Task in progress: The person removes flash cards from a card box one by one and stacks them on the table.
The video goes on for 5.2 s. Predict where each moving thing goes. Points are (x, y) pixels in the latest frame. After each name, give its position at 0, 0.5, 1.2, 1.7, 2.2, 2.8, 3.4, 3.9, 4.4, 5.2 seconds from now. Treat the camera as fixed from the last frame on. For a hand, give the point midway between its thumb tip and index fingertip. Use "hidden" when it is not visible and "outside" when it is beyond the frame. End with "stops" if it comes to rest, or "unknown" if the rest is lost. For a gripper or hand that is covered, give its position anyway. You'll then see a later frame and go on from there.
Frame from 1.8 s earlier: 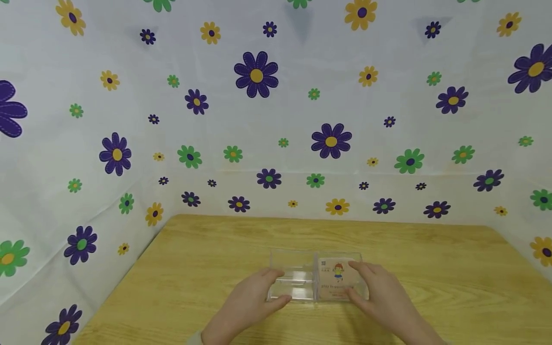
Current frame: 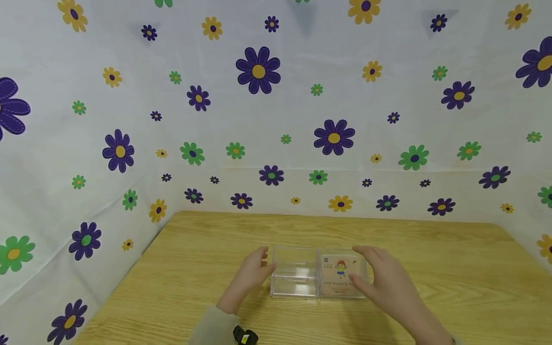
beige flash card with cartoon child: (340, 274) (340, 274) (340, 274) (340, 274) (340, 274) (338, 273) (338, 274) (341, 273) (343, 270) (345, 261)
right hand: (337, 256) (337, 244) (335, 251) (334, 256) (337, 256) (338, 255) (337, 254) (339, 251) (341, 248) (346, 245)

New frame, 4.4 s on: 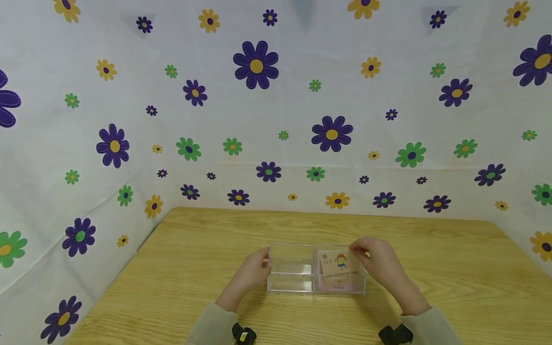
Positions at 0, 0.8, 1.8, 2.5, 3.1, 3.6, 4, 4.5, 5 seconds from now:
beige flash card with cartoon child: (340, 266) (342, 258) (394, 261) (398, 277) (396, 280) (395, 284) (395, 284) (397, 285) (402, 286)
right hand: (338, 245) (343, 242) (394, 247) (397, 258) (396, 264) (394, 270) (395, 273) (398, 275) (399, 277)

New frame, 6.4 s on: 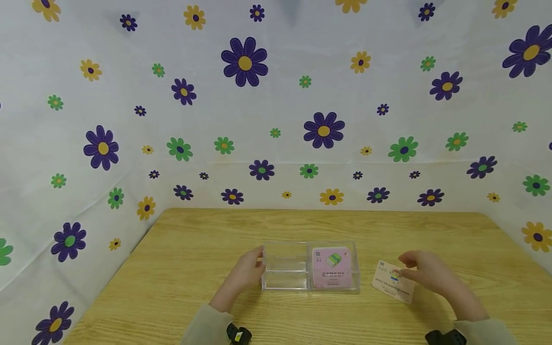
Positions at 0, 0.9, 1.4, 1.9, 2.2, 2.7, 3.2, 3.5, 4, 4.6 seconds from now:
pink eraser flash card: (331, 267) (331, 267) (331, 267) (332, 268) (332, 268) (332, 267) (334, 267) (335, 264) (335, 256) (337, 255)
right hand: (382, 260) (342, 243) (334, 245) (330, 249) (328, 249) (328, 247) (330, 245) (330, 244) (334, 241) (338, 241)

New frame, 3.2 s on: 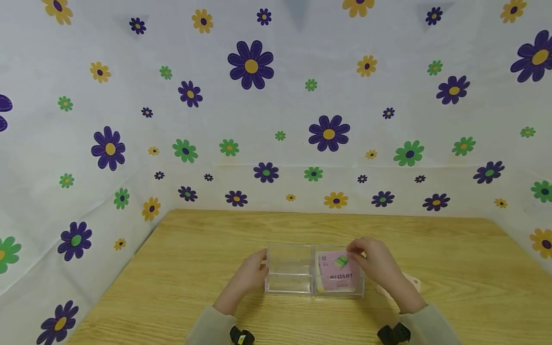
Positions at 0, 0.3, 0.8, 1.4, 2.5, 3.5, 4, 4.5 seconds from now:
pink eraser flash card: (338, 270) (339, 268) (339, 260) (341, 259) (356, 263) (357, 263) stops
right hand: (334, 248) (334, 247) (339, 244) (343, 244) (356, 249) (361, 249) (365, 250) (367, 250)

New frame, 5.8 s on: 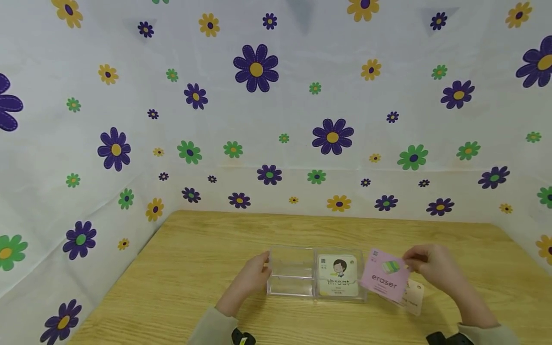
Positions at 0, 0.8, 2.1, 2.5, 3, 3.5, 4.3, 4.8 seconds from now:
pink eraser flash card: (386, 275) (396, 277) (402, 284) (403, 285) (404, 285) (403, 287) stops
right hand: (388, 256) (398, 258) (402, 266) (404, 267) (405, 269) stops

